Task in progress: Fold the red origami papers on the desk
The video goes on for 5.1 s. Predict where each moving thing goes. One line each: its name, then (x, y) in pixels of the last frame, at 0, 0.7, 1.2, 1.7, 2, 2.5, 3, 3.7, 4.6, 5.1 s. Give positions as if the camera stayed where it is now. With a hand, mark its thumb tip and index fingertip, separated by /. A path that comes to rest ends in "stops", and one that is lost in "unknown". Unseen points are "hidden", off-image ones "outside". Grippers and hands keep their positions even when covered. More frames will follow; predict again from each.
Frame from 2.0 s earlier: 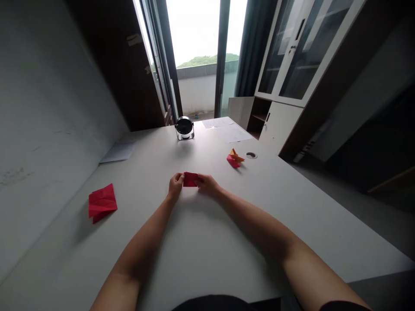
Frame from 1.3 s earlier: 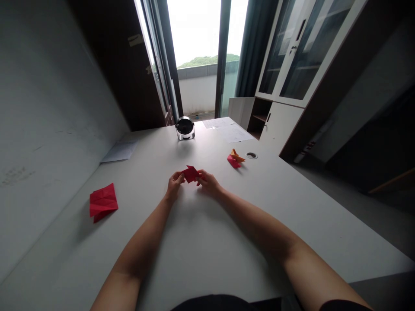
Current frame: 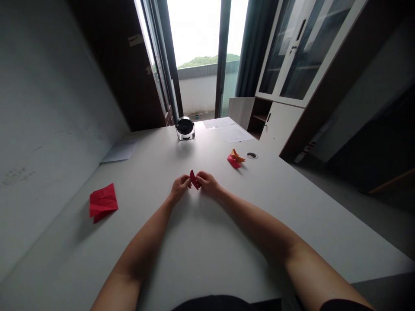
left hand: (192, 179)/(193, 180) (190, 177)/(192, 180) (189, 177)/(192, 181) (192, 179)/(194, 181) (192, 179)/(193, 183) (189, 178)/(189, 181) (190, 178)/(190, 180) (192, 180)/(192, 181) (187, 178)/(187, 179) (183, 176)/(184, 177)

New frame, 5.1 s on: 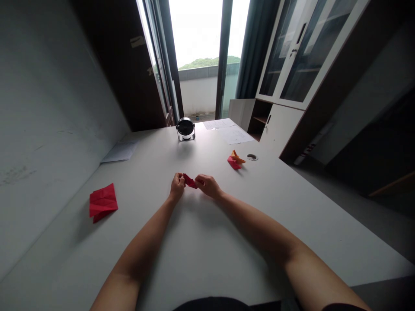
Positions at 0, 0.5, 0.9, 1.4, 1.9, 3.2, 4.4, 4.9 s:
small red origami paper boat: (190, 181) (189, 178) (191, 179) (192, 178) (193, 179) (191, 177) (202, 162) (228, 160)
left hand: (184, 177)/(184, 177) (182, 176)/(183, 177) (190, 179)/(190, 178) (191, 180)/(192, 180) (192, 181)/(192, 180) (189, 178)/(190, 176) (180, 175)/(184, 178) (181, 175)/(184, 179)
right hand: (196, 182)/(197, 184) (198, 179)/(200, 183) (198, 180)/(197, 177) (197, 179)/(198, 182) (198, 180)/(197, 180) (195, 183)/(200, 186) (209, 169)/(209, 173) (228, 164)/(230, 166)

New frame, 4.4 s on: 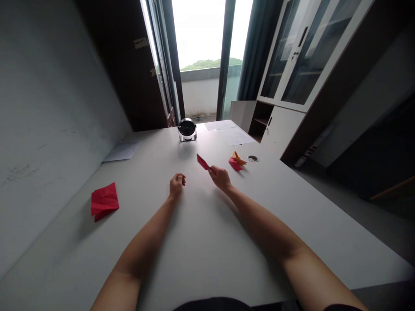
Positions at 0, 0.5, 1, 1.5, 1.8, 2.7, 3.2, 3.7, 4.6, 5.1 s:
small red origami paper boat: (204, 163) (229, 161) (223, 162) stops
creased red origami paper sheet: (104, 201) (104, 201) (104, 201) (115, 194) (161, 181) (188, 177) (194, 176) (196, 185) stops
left hand: (182, 175)/(185, 179) (183, 176)/(186, 179) (157, 170)/(160, 171) (122, 196)/(116, 194) (164, 189)/(162, 182) (180, 182)/(184, 173) (193, 189)/(193, 191) (188, 186)/(189, 186) (192, 187)/(190, 178) (192, 191)/(195, 182)
right hand: (210, 170)/(210, 173) (229, 166)/(231, 168) (221, 167)/(222, 171) (198, 181)/(202, 184) (203, 177)/(206, 181) (206, 175)/(205, 177) (214, 168)/(212, 170) (202, 183)/(201, 184) (196, 187)/(195, 177) (198, 186)/(195, 178)

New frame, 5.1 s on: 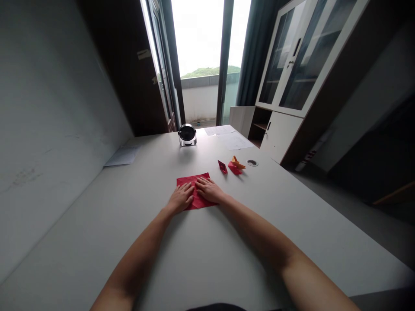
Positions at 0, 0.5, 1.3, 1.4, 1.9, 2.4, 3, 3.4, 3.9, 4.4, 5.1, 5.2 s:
creased red origami paper sheet: (195, 191) (195, 191) (192, 190) (191, 190) (189, 194) (187, 192) (191, 188) (194, 182) (198, 184) (199, 186) (196, 188) (193, 185)
left hand: (192, 196)/(195, 186) (183, 189)/(178, 181) (178, 183)/(177, 177) (178, 183)/(178, 180) (177, 187)/(173, 186) (172, 181)/(173, 178) (181, 184)/(181, 181) (179, 185)/(181, 181) (186, 186)/(187, 180) (189, 191)/(190, 192) (190, 189)/(191, 189) (188, 187)/(189, 186)
right hand: (198, 190)/(195, 183) (204, 185)/(204, 175) (206, 179)/(207, 171) (205, 179)/(206, 171) (207, 177)/(203, 177) (200, 189)/(197, 187) (203, 182)/(202, 181) (204, 178)/(204, 173) (205, 178)/(204, 176) (205, 179)/(204, 178) (202, 183)/(199, 181) (202, 183)/(200, 180)

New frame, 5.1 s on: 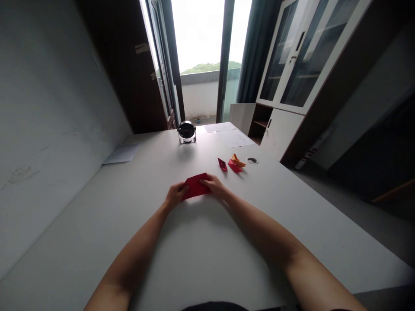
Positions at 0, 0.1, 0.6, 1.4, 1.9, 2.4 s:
right hand: (201, 181)/(199, 179) (201, 181)/(199, 178) (202, 179)/(200, 171) (197, 186)/(194, 187) (197, 186)/(196, 188) (196, 186)/(197, 189)

